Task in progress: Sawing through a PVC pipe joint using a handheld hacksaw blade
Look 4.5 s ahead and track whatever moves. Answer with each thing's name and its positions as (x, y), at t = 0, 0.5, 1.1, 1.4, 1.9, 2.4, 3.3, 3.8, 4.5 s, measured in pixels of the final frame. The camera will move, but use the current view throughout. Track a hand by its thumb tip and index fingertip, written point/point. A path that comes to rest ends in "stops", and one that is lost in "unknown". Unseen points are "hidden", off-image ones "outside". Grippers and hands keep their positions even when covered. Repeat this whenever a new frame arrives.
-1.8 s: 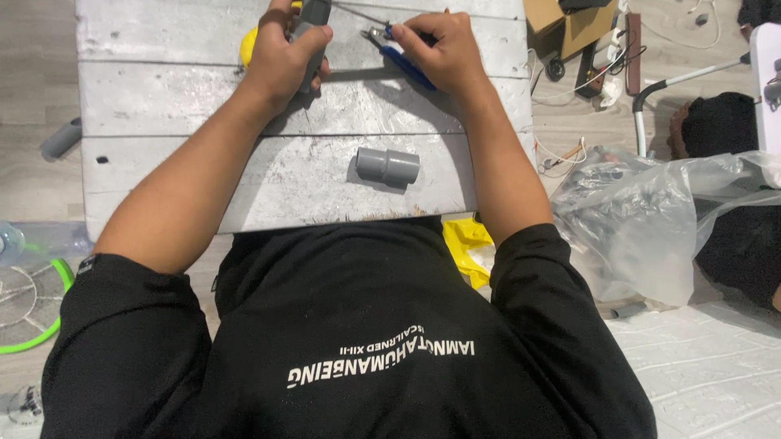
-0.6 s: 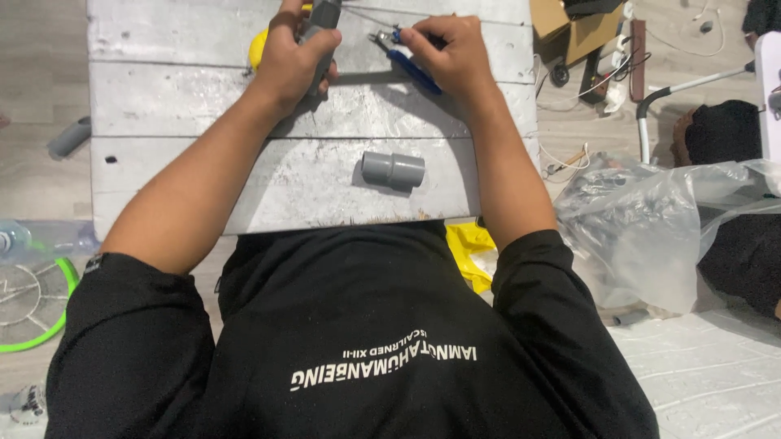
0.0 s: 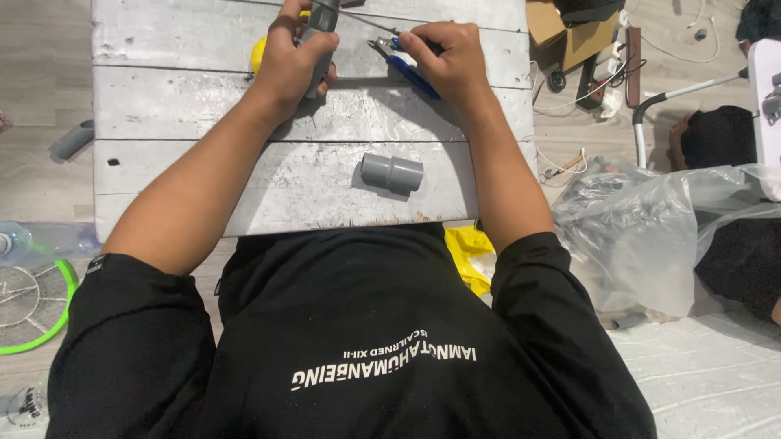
hacksaw blade with black grip: (365, 22) (363, 19) (366, 21) (369, 20) (367, 21) (368, 23) (370, 19) (378, 16) (428, 19)
gray stepped PVC pipe: (317, 45) (316, 41) (318, 43) (317, 42) (318, 43) (318, 44) (308, 39) (307, 34) (311, 33)
left hand: (330, 40)/(324, 5) (328, 36)/(322, 5) (329, 36)/(323, 5) (329, 35)/(322, 1) (330, 37)/(321, 3) (332, 39)/(325, 5) (324, 29)/outside (322, 25)/(313, 3) (327, 33)/outside
right hand: (400, 37)/(401, 40) (397, 38)/(408, 37) (398, 38)/(405, 39) (400, 36)/(407, 40) (402, 38)/(405, 39) (399, 38)/(403, 46) (409, 38)/(412, 40) (413, 35)/(416, 37) (420, 26)/(437, 42)

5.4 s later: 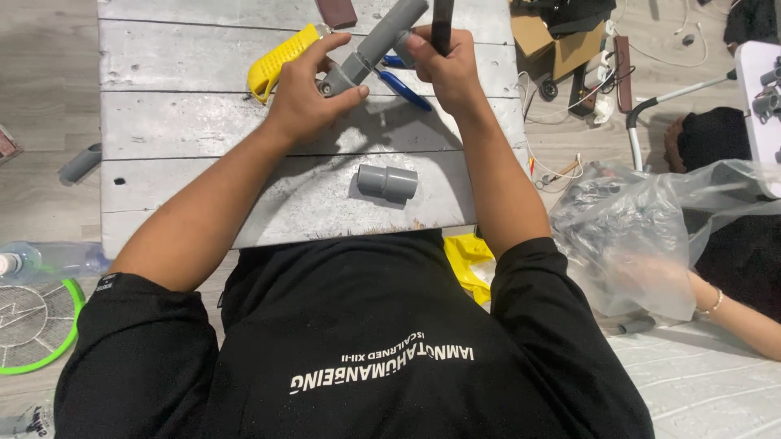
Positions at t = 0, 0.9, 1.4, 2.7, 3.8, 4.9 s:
hacksaw blade with black grip: (443, 12) (364, 25) (428, 15) (314, 101) (333, 81) (333, 65)
gray stepped PVC pipe: (340, 80) (320, 65) (307, 54) (342, 77) (333, 68) (316, 56)
gray PVC tee joint: (394, 28) (381, 85) (373, 81) stops
left hand: (361, 95)/(348, 38) (341, 95)/(349, 56) (329, 73)/(328, 34) (361, 115)/(358, 90) (350, 105)/(343, 70) (336, 92)/(333, 67)
right hand: (414, 43)/(406, 46) (396, 72)/(412, 91) (448, 26)/(412, 60) (403, 59)/(413, 97) (410, 54)/(414, 87) (418, 47)/(427, 83)

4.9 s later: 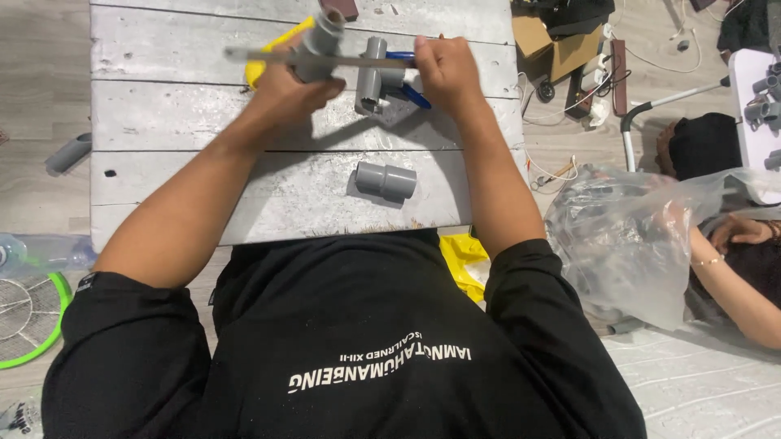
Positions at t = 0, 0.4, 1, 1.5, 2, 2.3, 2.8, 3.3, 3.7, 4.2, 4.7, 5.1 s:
hacksaw blade with black grip: (336, 60) (324, 88) (341, 55) (322, 72) (318, 78) (314, 93) (322, 66) (332, 49) (333, 62) (322, 95) (322, 69) (331, 70)
gray stepped PVC pipe: (318, 50) (335, 69) (312, 44) (327, 61) (337, 64) (338, 70) (325, 54) (317, 41) (320, 51) (342, 77) (326, 59) (322, 59)
left hand: (339, 87)/(336, 61) (347, 99)/(346, 72) (336, 82)/(327, 35) (343, 95)/(339, 71) (347, 102)/(343, 79) (346, 105)/(343, 84) (344, 90)/(342, 55) (339, 76)/(341, 37) (338, 88)/(337, 59) (354, 113)/(350, 92) (343, 96)/(343, 66) (343, 94)/(341, 69)
right hand: (422, 42)/(430, 79) (410, 52)/(414, 83) (428, 38)/(434, 74) (406, 50)/(417, 88) (404, 47)/(412, 83) (398, 55)/(412, 88) (411, 43)/(423, 80) (423, 31)/(437, 72) (420, 42)/(429, 80) (401, 60)/(412, 93) (408, 45)/(420, 83) (415, 45)/(420, 80)

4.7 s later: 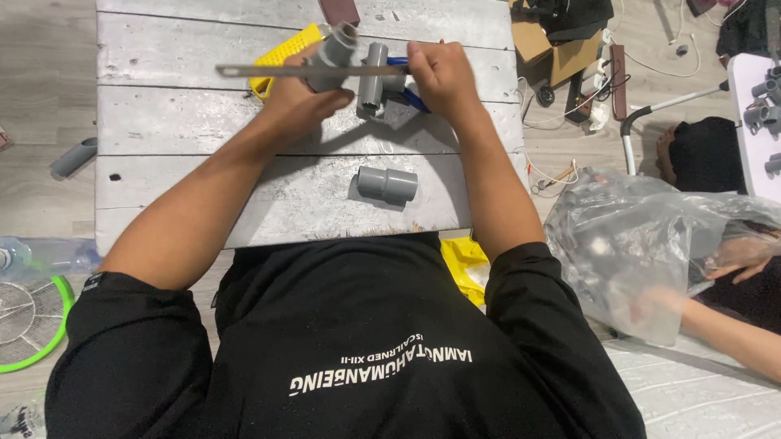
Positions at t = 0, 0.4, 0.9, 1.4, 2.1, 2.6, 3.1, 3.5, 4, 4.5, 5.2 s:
hacksaw blade with black grip: (326, 71) (335, 72) (339, 76) (326, 82) (330, 77) (324, 71) (340, 59) (337, 61) (317, 86) (329, 67) (320, 85)
gray stepped PVC pipe: (330, 61) (327, 61) (328, 64) (336, 69) (335, 65) (327, 60) (317, 50) (314, 51) (337, 70) (327, 58) (341, 70)
left hand: (347, 98)/(347, 68) (347, 96)/(345, 71) (347, 96)/(344, 75) (350, 101)/(348, 74) (352, 96)/(348, 72) (348, 95)/(342, 72) (340, 84)/(332, 59) (337, 86)/(331, 59) (347, 106)/(348, 77) (347, 93)/(347, 61) (350, 107)/(349, 79)

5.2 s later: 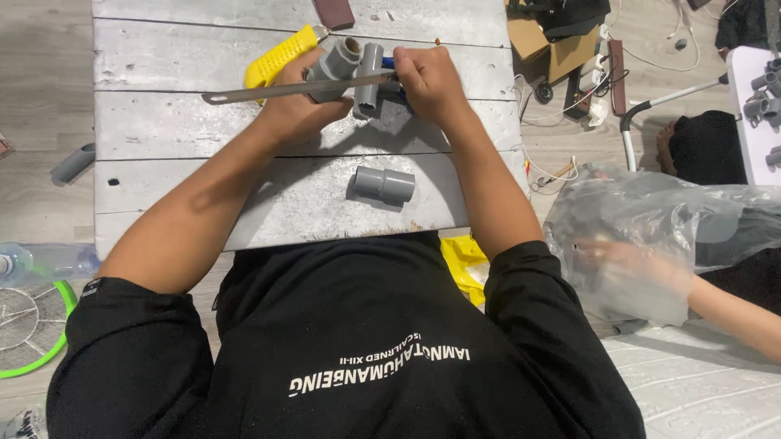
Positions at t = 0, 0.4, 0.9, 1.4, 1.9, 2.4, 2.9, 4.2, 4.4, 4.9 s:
hacksaw blade with black grip: (314, 87) (312, 92) (321, 74) (329, 62) (318, 69) (310, 80) (320, 64) (307, 70) (315, 54) (312, 61)
gray stepped PVC pipe: (333, 71) (334, 74) (326, 64) (318, 53) (328, 62) (334, 69) (323, 55) (327, 63) (311, 50) (322, 58)
left hand: (343, 108)/(342, 80) (344, 107)/(339, 88) (342, 99)/(339, 73) (339, 88)/(333, 62) (343, 94)/(342, 67) (347, 102)/(345, 77) (342, 93)/(333, 63) (343, 99)/(343, 65) (335, 86)/(316, 41) (341, 94)/(335, 70)
right hand: (396, 55)/(411, 89) (394, 57)/(407, 91) (401, 46)/(418, 83) (413, 43)/(427, 79) (404, 50)/(416, 87) (397, 52)/(410, 91) (412, 42)/(422, 77) (398, 50)/(410, 89) (408, 41)/(420, 83) (401, 50)/(409, 88)

